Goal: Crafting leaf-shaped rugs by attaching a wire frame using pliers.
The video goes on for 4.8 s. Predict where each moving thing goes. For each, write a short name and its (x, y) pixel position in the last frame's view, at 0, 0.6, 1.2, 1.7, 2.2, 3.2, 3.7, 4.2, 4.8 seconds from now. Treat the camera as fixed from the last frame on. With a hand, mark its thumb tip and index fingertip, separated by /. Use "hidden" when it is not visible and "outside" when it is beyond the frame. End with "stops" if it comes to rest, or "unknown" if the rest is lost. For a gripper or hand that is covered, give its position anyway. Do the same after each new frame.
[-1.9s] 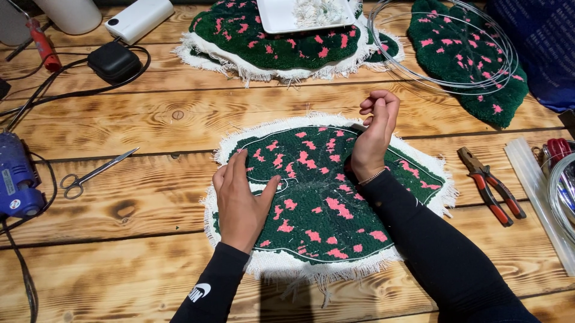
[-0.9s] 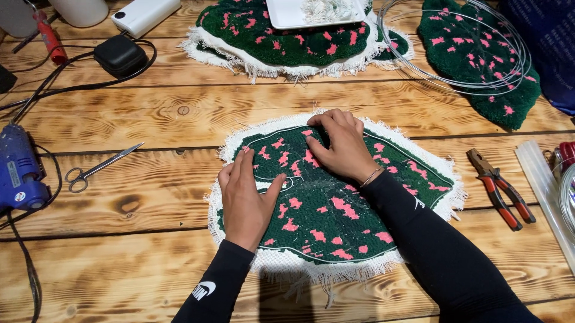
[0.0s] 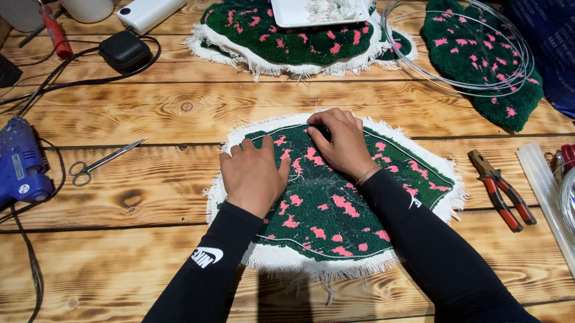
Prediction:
left hand: (286, 161)/(264, 147) (297, 126)/(296, 122) (300, 123)/(297, 122) stops
right hand: (310, 131)/(311, 122) (312, 129)/(311, 120) (312, 127)/(313, 118) (314, 128)/(315, 117) (325, 125)/(325, 118) (327, 122)/(328, 119) (326, 127)/(329, 121) stops

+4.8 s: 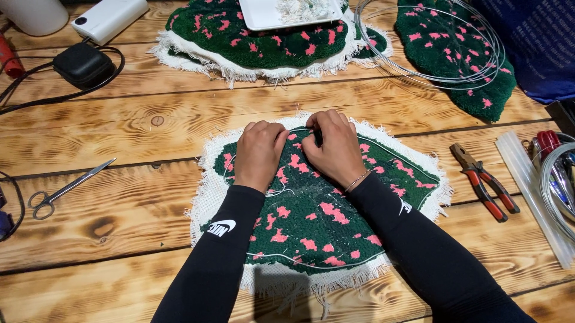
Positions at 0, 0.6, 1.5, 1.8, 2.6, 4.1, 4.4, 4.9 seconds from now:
left hand: (287, 132)/(282, 131) (282, 132)/(279, 133) (257, 99)/(257, 100) (240, 99)/(238, 97) (229, 156)/(236, 148) (242, 161)/(229, 163) (244, 170)/(228, 153) (246, 181)/(232, 152)
right hand: (312, 135)/(313, 126) (309, 141)/(305, 135) (304, 146)/(306, 137) (301, 147)/(306, 137) (300, 149)/(306, 137) (287, 169)/(303, 133) (281, 187)/(302, 134) (280, 188)/(302, 135)

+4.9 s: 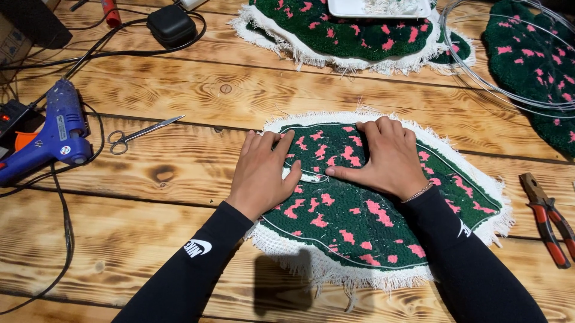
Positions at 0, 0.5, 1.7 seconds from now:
left hand: (298, 164)/(290, 133) (294, 174)/(285, 138) (301, 182)/(286, 148)

